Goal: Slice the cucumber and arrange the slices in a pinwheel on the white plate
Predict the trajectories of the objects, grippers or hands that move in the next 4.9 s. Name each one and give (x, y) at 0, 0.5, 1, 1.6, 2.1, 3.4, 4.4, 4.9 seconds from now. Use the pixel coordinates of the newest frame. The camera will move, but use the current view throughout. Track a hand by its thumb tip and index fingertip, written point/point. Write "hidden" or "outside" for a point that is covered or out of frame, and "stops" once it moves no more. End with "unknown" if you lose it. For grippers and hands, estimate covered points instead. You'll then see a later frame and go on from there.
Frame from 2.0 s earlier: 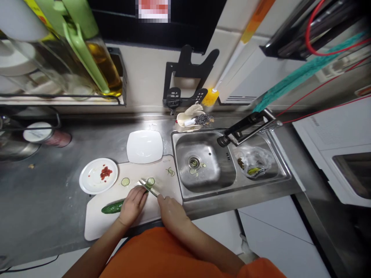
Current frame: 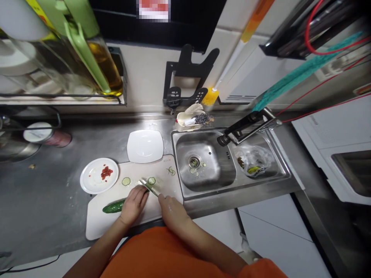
kitchen knife: (154, 191) (148, 185) (154, 189) (155, 193) (151, 188) (161, 186) (158, 193) (154, 192)
left hand: (146, 194)/(148, 188) (146, 194)/(149, 187) (146, 195)/(148, 188) (146, 194)/(148, 189) (146, 195)/(148, 188) (156, 188)/(153, 182) (145, 197)/(145, 190) (143, 193)/(144, 188)
right hand: (168, 203)/(161, 201) (160, 195)/(155, 193) (169, 201)/(162, 199) (169, 205)/(163, 204) (164, 200)/(159, 199) (166, 192)/(164, 189) (171, 204)/(165, 201) (169, 206)/(162, 204)

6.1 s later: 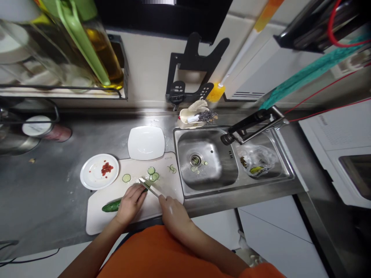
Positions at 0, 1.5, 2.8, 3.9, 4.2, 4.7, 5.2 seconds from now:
kitchen knife: (154, 190) (154, 190) (148, 184) (148, 188) (149, 187) (158, 186) (160, 192)
long green cucumber: (121, 203) (121, 203) (121, 202) (79, 214) (80, 212) (83, 208) (83, 208)
left hand: (144, 193)/(146, 188) (144, 194)/(145, 188) (144, 194)/(146, 187) (101, 209)/(103, 196) (102, 207)/(102, 194) (151, 186)/(150, 180) (150, 174)/(147, 168)
right hand: (168, 204)/(162, 202) (168, 204)/(162, 203) (160, 197)/(156, 196) (161, 194)/(157, 191) (162, 191)/(158, 188) (161, 189)/(159, 186) (171, 196)/(167, 195)

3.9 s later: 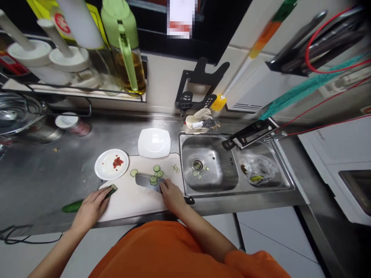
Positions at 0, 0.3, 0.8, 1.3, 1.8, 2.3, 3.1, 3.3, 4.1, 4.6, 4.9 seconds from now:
kitchen knife: (154, 184) (154, 183) (163, 182) (164, 188) (158, 192) (166, 188) (168, 184) (162, 186) (155, 188) (153, 185) (156, 188)
left hand: (109, 198)/(112, 188) (110, 197)/(111, 186) (157, 182)/(156, 176) (155, 171)/(153, 166) (148, 170)/(148, 171) (153, 167)/(152, 167) (146, 174)/(146, 175) stops
right hand: (165, 190)/(162, 187) (165, 188)/(162, 185) (165, 185)/(163, 183) (174, 193)/(170, 192) (169, 202)/(165, 198) (174, 199)/(170, 194) (177, 195)/(171, 192) (170, 197)/(166, 194) (165, 199)/(160, 196) (163, 199)/(158, 194) (167, 203)/(161, 197)

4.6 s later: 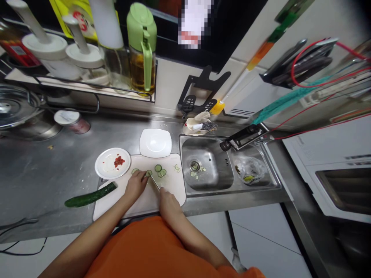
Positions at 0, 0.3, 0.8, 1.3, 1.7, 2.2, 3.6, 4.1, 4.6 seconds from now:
kitchen knife: (156, 184) (158, 187) (164, 192) (165, 192) (165, 191) (165, 191) (160, 186) (157, 184) (155, 184)
cucumber slice: (148, 173) (149, 173) (138, 173) stops
cucumber slice: (158, 168) (158, 168) (158, 168) (158, 168) (158, 168) (157, 167) (148, 174) stops
left hand: (147, 176)/(148, 173) (146, 176)/(147, 172) (136, 174)/(136, 174) (146, 170)/(146, 167) (155, 170)/(154, 168) (154, 169)/(155, 167) (145, 176)/(148, 174) stops
right hand: (166, 197)/(160, 194) (170, 201)/(163, 196) (179, 208)/(170, 200) (180, 207)/(171, 201) (179, 205)/(171, 200) (178, 205)/(171, 200) (172, 199)/(166, 194) (168, 197)/(162, 194) (166, 198)/(161, 194)

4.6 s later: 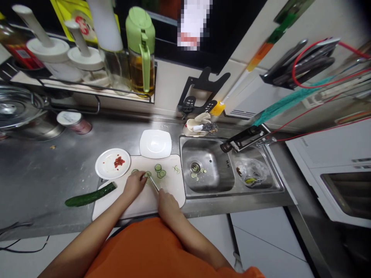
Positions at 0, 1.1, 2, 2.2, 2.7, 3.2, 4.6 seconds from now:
kitchen knife: (155, 185) (162, 192) (162, 192) (162, 191) (162, 191) (159, 188) (160, 191)
cucumber slice: (148, 174) (136, 170) (135, 172) stops
cucumber slice: (158, 167) (158, 167) (158, 167) (152, 170) (146, 176) stops
left hand: (145, 176)/(147, 173) (137, 170)/(137, 167) (155, 168)/(156, 168) (151, 171)/(151, 170) (144, 177)/(147, 174) stops
right hand: (165, 199)/(160, 195) (174, 207)/(168, 202) (175, 205)/(168, 200) (175, 206)/(168, 201) (174, 207)/(168, 201) (172, 201)/(166, 197) (172, 205)/(166, 201)

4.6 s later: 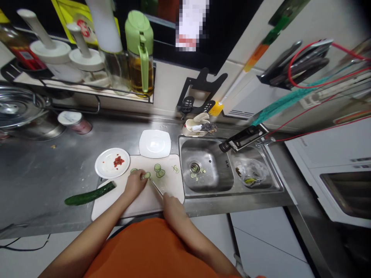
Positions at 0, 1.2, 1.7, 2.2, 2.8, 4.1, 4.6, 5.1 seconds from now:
cucumber slice: (147, 175) (134, 171) (134, 171) (134, 171) (134, 171) (134, 171) hidden hidden
cucumber slice: (158, 167) (158, 167) (157, 168) (148, 175) (148, 175) (148, 176) (135, 172) (134, 172)
left hand: (145, 177)/(145, 175) (155, 168)/(155, 166) (154, 168)/(155, 168) (149, 173)/(151, 170) (145, 178)/(146, 174) (146, 177)/(146, 177) (131, 172)/(131, 172) (152, 168)/(153, 166)

